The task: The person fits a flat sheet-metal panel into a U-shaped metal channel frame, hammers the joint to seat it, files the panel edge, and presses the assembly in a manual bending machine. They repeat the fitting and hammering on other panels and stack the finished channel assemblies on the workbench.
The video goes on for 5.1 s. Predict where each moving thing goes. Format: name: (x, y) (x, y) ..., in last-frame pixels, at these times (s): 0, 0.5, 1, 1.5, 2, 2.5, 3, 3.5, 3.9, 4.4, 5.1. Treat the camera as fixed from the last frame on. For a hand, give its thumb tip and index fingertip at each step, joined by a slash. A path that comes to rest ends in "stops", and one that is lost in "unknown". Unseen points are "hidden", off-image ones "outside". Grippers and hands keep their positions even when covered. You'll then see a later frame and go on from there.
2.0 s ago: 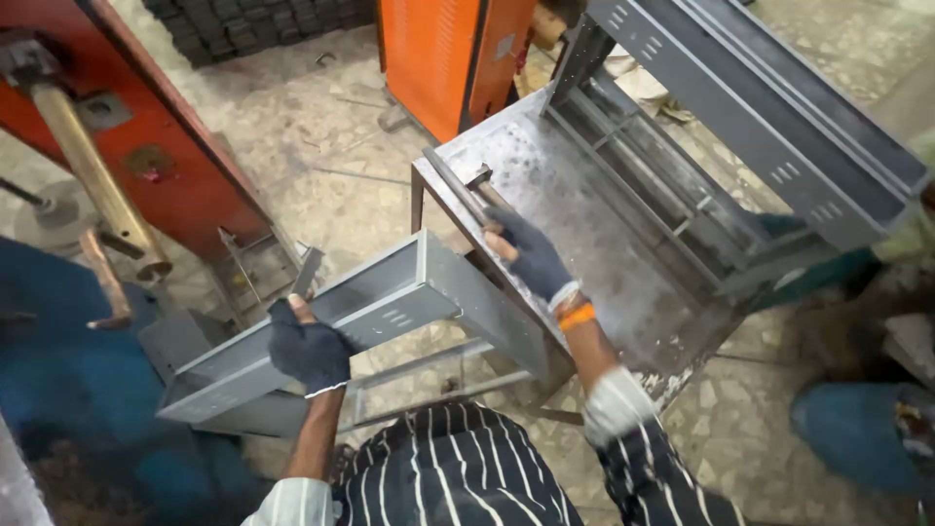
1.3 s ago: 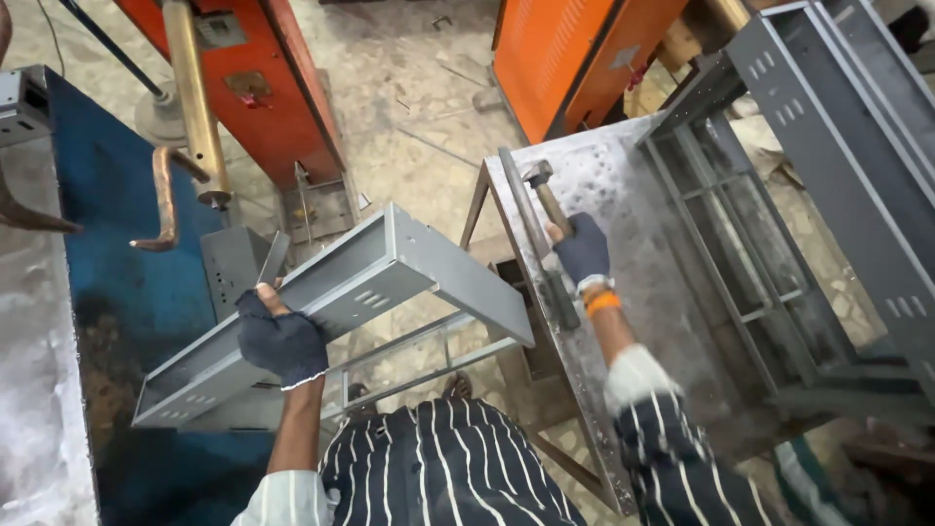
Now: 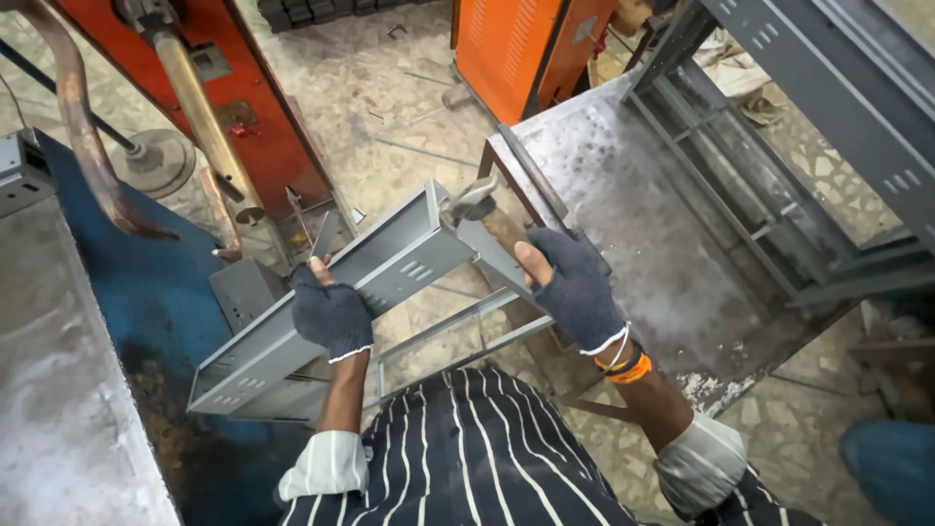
grey sheet-metal channel frame: (365, 300) (374, 295) (373, 294) (365, 294) (364, 300) (320, 327) (327, 315) (308, 339) (296, 341) (242, 372) (197, 469)
wooden-handled hammer: (504, 231) (516, 253) (517, 252) (574, 161) (566, 167) (568, 180) stops
small flat metal strip: (324, 238) (323, 240) (317, 247) (315, 253) (307, 252) (336, 252) (294, 290) (337, 272) (264, 310) (224, 322) (164, 341)
left hand: (312, 261)/(323, 263) (309, 263)/(321, 265) (305, 268)/(318, 271) (303, 273)/(316, 277) (301, 277)/(312, 279) (329, 277)/(333, 289) (313, 305)/(306, 297) (342, 304)/(329, 291) (260, 342)/(258, 313) outside/(14, 378) (133, 359)/(165, 373)
right hand: (516, 247)/(521, 258) (530, 263)/(534, 288) (530, 263)/(526, 274) (562, 172)/(557, 177) (576, 197)/(581, 181) (371, 303)/(370, 286) (408, 317)/(428, 306) (363, 339)/(368, 316) (342, 338)/(350, 314) (342, 341)/(349, 325) (298, 378)/(282, 337)

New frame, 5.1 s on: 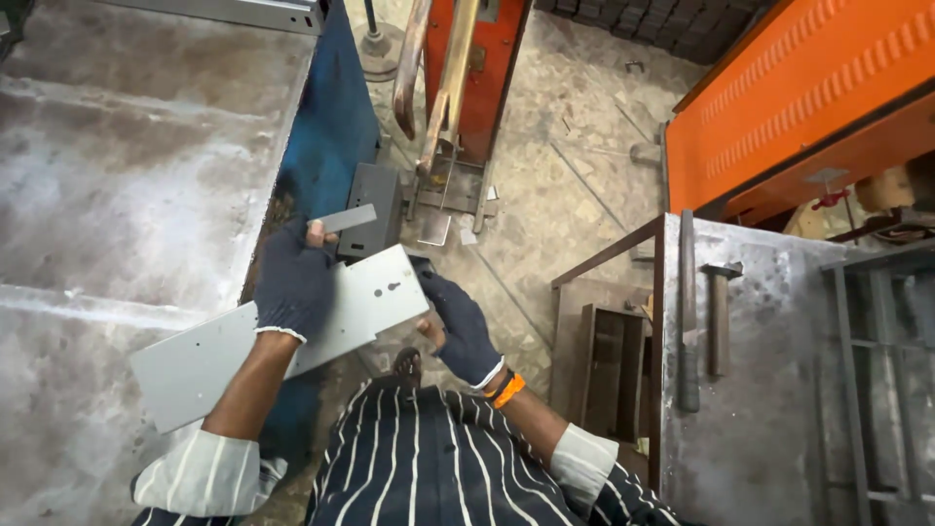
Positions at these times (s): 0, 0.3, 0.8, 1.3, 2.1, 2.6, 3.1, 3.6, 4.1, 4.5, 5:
grey sheet-metal channel frame: (299, 336) (300, 317) (346, 230) (357, 209) (357, 226) (345, 221) (357, 223) stops
small flat metal strip: (345, 221) (336, 196) (373, 125) (378, 96) (373, 136) (371, 187) (473, 173) (459, 142) hidden hidden hidden
left hand: (319, 220)/(326, 244) (307, 196)/(316, 223) (344, 123)/(359, 144) (350, 98)/(362, 117) (345, 135)/(348, 155) (359, 193)/(371, 176) (386, 167)/(384, 142) (386, 161)/(383, 137) (384, 157)/(380, 134) (383, 141)/(377, 141) (388, 141)/(376, 144)
right hand: (412, 323)/(419, 278) (423, 270)/(425, 245) (400, 224)/(463, 159) (414, 185)/(462, 127) (422, 199)/(469, 162) (382, 196)/(387, 190) (474, 189)/(479, 167) (463, 139)/(456, 134) (459, 134)/(449, 126) (459, 137)/(449, 131) (462, 147)/(458, 139)

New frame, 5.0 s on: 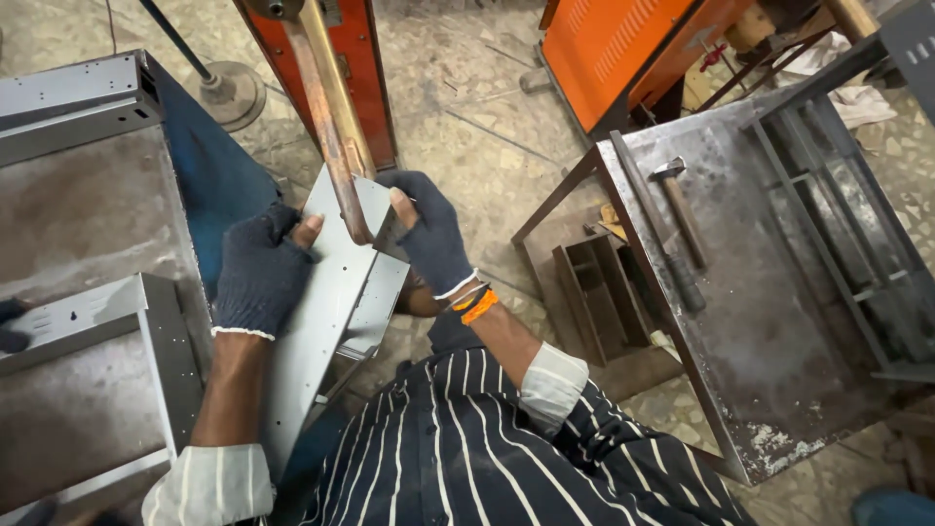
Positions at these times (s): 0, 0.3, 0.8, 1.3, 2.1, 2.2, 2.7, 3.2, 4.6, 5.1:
small flat metal strip: hidden (394, 193) (394, 195) (394, 194) (395, 215) (396, 213) (395, 214) (393, 215) (393, 216) hidden
left hand: (318, 222)/(305, 227) (317, 224)/(308, 226) (318, 226)/(310, 220) (310, 220)/(304, 221) (309, 237)/(304, 233) (310, 237)/(304, 230) (310, 239)/(305, 228) (309, 240)/(299, 231) (311, 237)/(304, 220) (319, 223)/(311, 223)
right hand: (396, 192)/(387, 184) (398, 201)/(387, 183) (396, 201)/(386, 187) (391, 200)/(381, 184) (388, 221)/(378, 199) (388, 219)/(379, 200) (386, 220)/(374, 203) (383, 221)/(375, 205) (362, 267)/(385, 204) (376, 253)/(392, 190)

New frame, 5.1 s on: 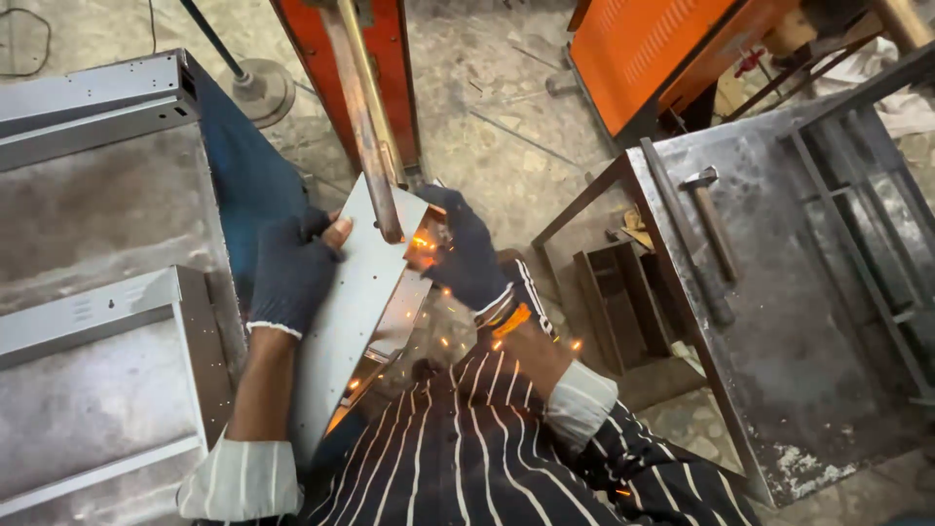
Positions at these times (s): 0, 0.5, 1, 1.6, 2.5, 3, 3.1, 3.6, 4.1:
grey sheet-metal channel frame: (354, 314) (340, 313) (274, 314) (294, 319) (379, 412) (546, 510) (590, 513) (719, 451) (818, 459)
small flat metal strip: hidden hidden hidden hidden hidden (587, 362) (604, 352) (697, 295) (667, 219)
left hand: (345, 223)/(337, 222) (346, 218)/(340, 223) (336, 213)/(326, 216) (334, 211)/(325, 213) (364, 290)/(361, 302) (583, 382)/(563, 319) (620, 409)/(625, 375) (707, 316)/(684, 324) (673, 228)/(666, 233)
right hand: (400, 255)/(419, 192) (452, 265)/(429, 195) (432, 294)/(420, 223) (450, 292)/(423, 218) (478, 308)/(477, 298) (627, 368)/(629, 358) (660, 401)/(660, 386) (735, 449)/(746, 448) (785, 382)/(793, 423)

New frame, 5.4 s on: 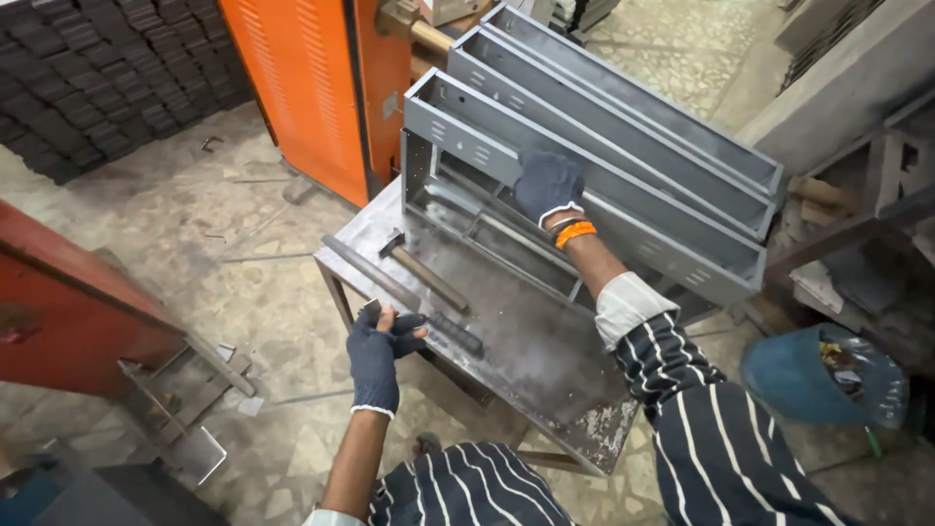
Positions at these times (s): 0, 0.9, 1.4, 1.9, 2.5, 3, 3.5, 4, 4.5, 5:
grey sheet-metal channel frame: (570, 219) (567, 214) (420, 280) stops
small flat metal strip: (371, 305) (418, 285) (396, 298) (219, 432) hidden hidden hidden outside outside outside
grey sheet-metal channel frame: hidden hidden hidden hidden outside outside outside outside (296, 477) (266, 501)
left hand: (384, 307)/(387, 303) (436, 282)/(441, 291) (414, 291)/(412, 292) (270, 375)/(277, 382) outside outside outside outside/(177, 524) outside outside
right hand: (520, 180)/(522, 161) (516, 174)/(516, 161) (489, 184)/(488, 158) (284, 318)/(287, 314) outside outside outside (193, 485)/(176, 498) (213, 474)/(204, 469) outside

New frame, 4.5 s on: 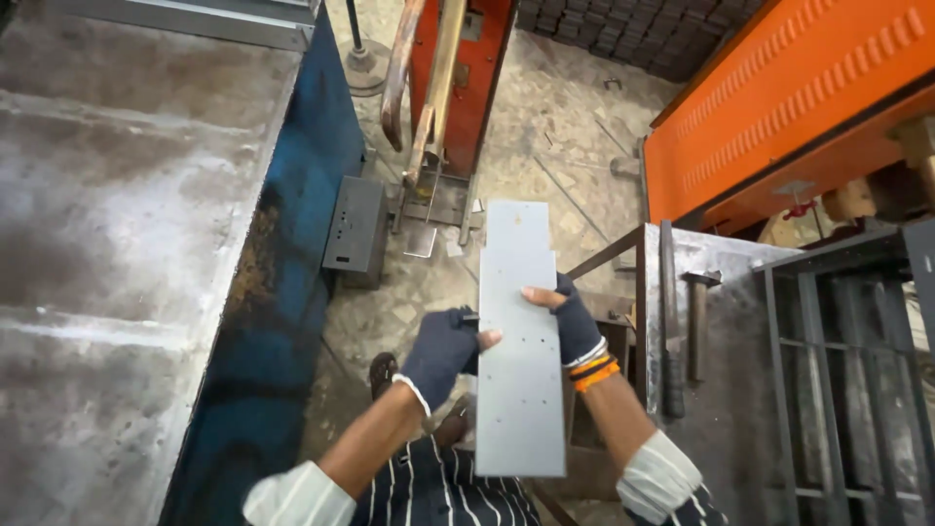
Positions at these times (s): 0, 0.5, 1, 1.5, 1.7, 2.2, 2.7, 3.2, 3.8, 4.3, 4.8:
small flat metal strip: (470, 317) (444, 351) (428, 292) (368, 213) (391, 166) (385, 178) (365, 165) (376, 178) (394, 159) (401, 162) (407, 157)
grey sheet-metal channel frame: (519, 336) (495, 328) (463, 272) (452, 263) (449, 261) (449, 262) (448, 260) (446, 261) (453, 259) (447, 261) (440, 258)
left hand: (499, 333)/(498, 326) (471, 349)/(472, 341) (460, 286)/(455, 302) (392, 211)/(384, 199) (415, 215)/(405, 159) (425, 228)/(411, 183) (390, 187)/(395, 171) (383, 185)/(384, 173) (395, 159)/(391, 141) (407, 151)/(400, 122) (412, 156)/(405, 133)
right hand: (533, 287)/(516, 273) (484, 285)/(463, 271) (465, 208)/(467, 199) (433, 260)/(463, 172) (434, 256)/(467, 175) (428, 247)/(462, 171) (426, 248)/(458, 168) (430, 251)/(462, 171) (433, 255)/(462, 172) (434, 254)/(463, 171) (429, 248)/(459, 168)

